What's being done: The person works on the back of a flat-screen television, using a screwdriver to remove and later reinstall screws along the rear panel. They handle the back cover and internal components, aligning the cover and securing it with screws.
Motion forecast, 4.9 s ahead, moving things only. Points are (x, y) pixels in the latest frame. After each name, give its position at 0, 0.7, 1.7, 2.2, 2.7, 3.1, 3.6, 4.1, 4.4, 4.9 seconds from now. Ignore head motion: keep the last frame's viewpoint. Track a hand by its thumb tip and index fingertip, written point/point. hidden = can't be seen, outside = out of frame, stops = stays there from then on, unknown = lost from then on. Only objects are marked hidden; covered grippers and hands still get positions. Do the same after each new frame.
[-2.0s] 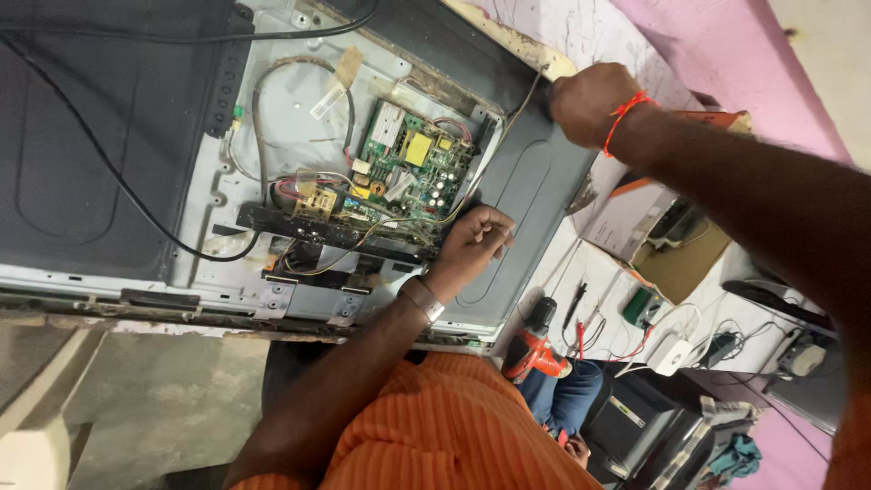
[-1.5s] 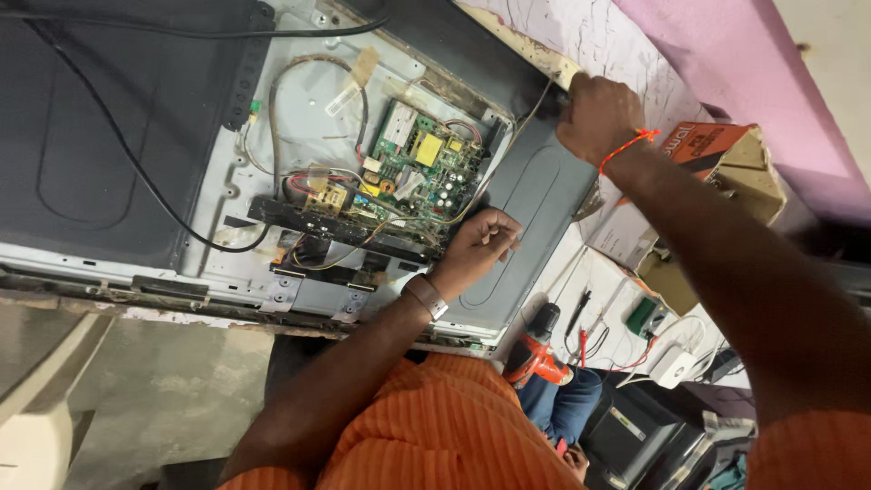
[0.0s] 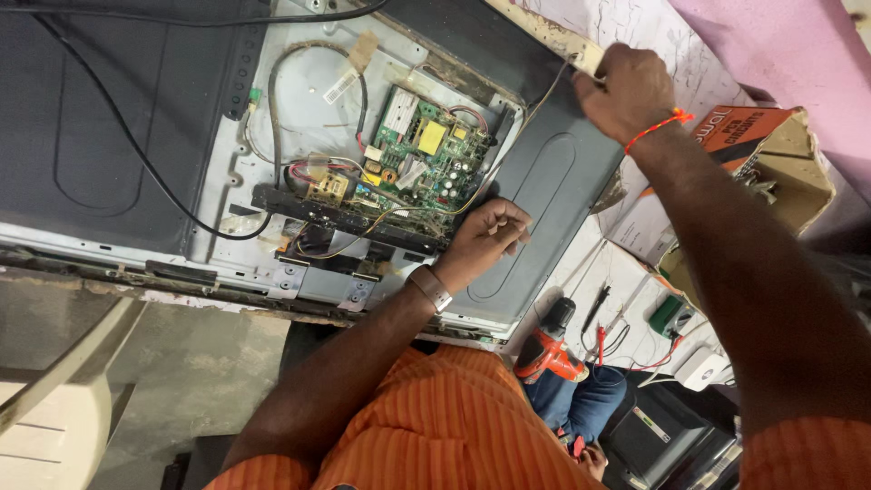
small metal screwdriver bit: (588, 76) (595, 80) (590, 183) (587, 244) (563, 198) (522, 142) (510, 7) outside (507, 0) (495, 3)
left hand: (523, 226)/(526, 223) (523, 225)/(526, 222) (513, 211)/(533, 216) (494, 238)/(510, 245) (318, 286)/(331, 271) (174, 176)/(198, 170) (24, 124)/(57, 145) (31, 118)/(79, 141) (36, 118)/(79, 139) (38, 118)/(75, 145)
right hand: (582, 77)/(605, 77) (593, 87)/(596, 78) (592, 97)/(604, 97) (591, 249)/(578, 237) (544, 201)/(548, 191) (498, 136)/(504, 131) outside outside outside outside/(503, 9)

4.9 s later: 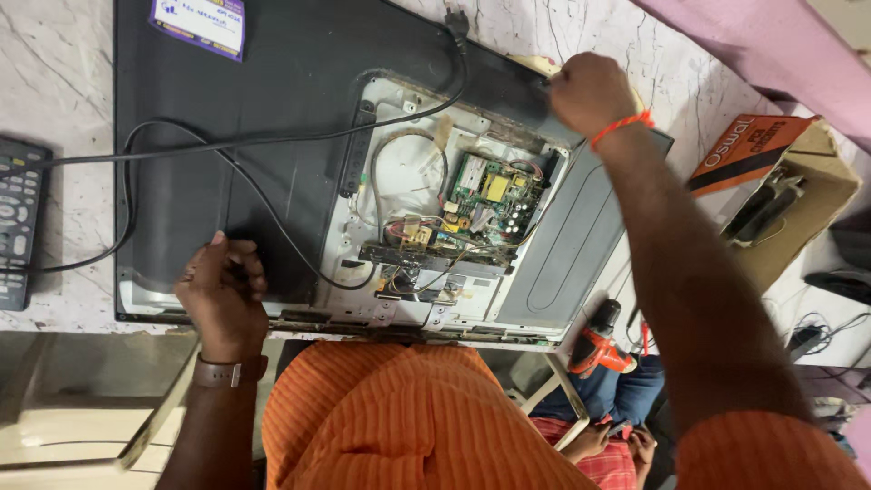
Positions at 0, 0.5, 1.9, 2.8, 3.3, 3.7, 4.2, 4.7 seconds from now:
small metal screwdriver bit: (554, 78) hidden hidden (546, 74) (546, 79) (543, 81) (564, 88) (425, 231)
left hand: (217, 235)/(241, 251) (206, 237)/(234, 252) (204, 239)/(228, 253) (207, 237)/(234, 252) (212, 235)/(239, 253) (217, 239)/(246, 254) (275, 243)/(306, 257) (348, 227)/(377, 230)
right hand: (555, 73)/(561, 82) (550, 78)/(547, 100) (541, 77)/(557, 87) (551, 83)/(550, 79) (545, 85)/(549, 80) (539, 90)/(553, 82) (547, 83)/(557, 80) (401, 237)/(391, 225)

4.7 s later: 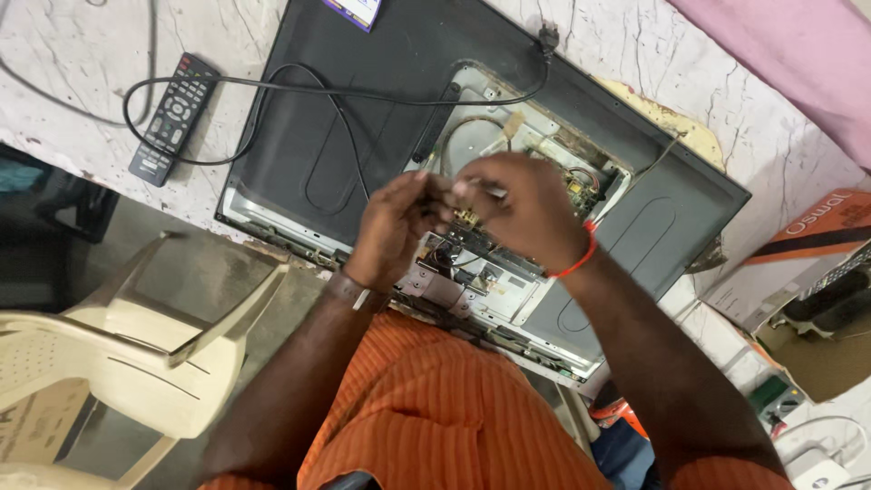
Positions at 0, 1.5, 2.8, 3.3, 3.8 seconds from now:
left hand: (420, 173)/(444, 184) (289, 169)/(310, 170) stops
right hand: (463, 190)/(457, 176) (568, 36)/(581, 45) (582, 44)/(590, 31) (546, 44)/(575, 46) (562, 59)/(567, 46)

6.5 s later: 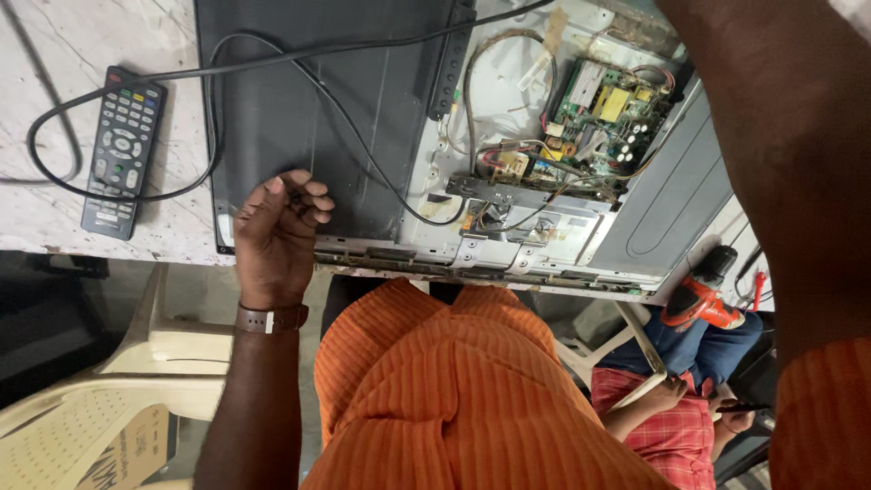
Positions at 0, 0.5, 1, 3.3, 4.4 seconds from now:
left hand: (274, 182)/(301, 175) (286, 181)/(314, 176) (307, 131)/(359, 127) (250, 186)/(293, 182) (271, 54)/(280, 45)

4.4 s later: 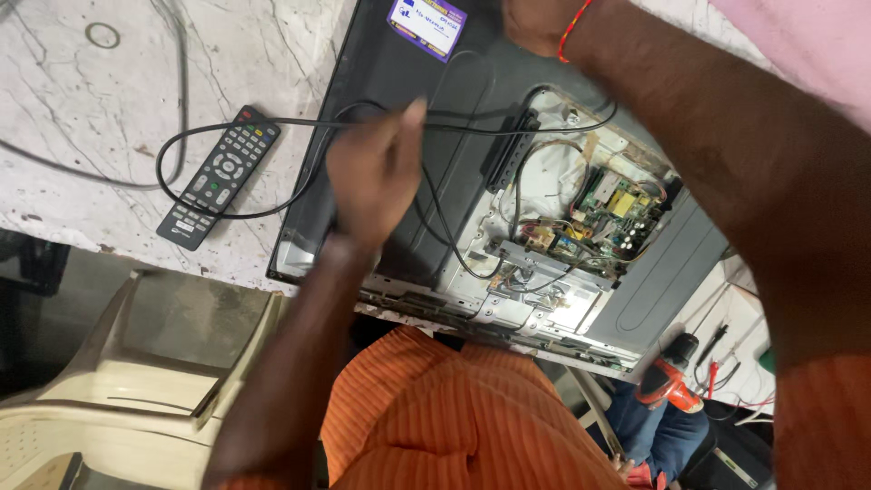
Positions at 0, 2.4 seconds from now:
left hand: (413, 122)/(416, 117) (396, 204)/(398, 185)

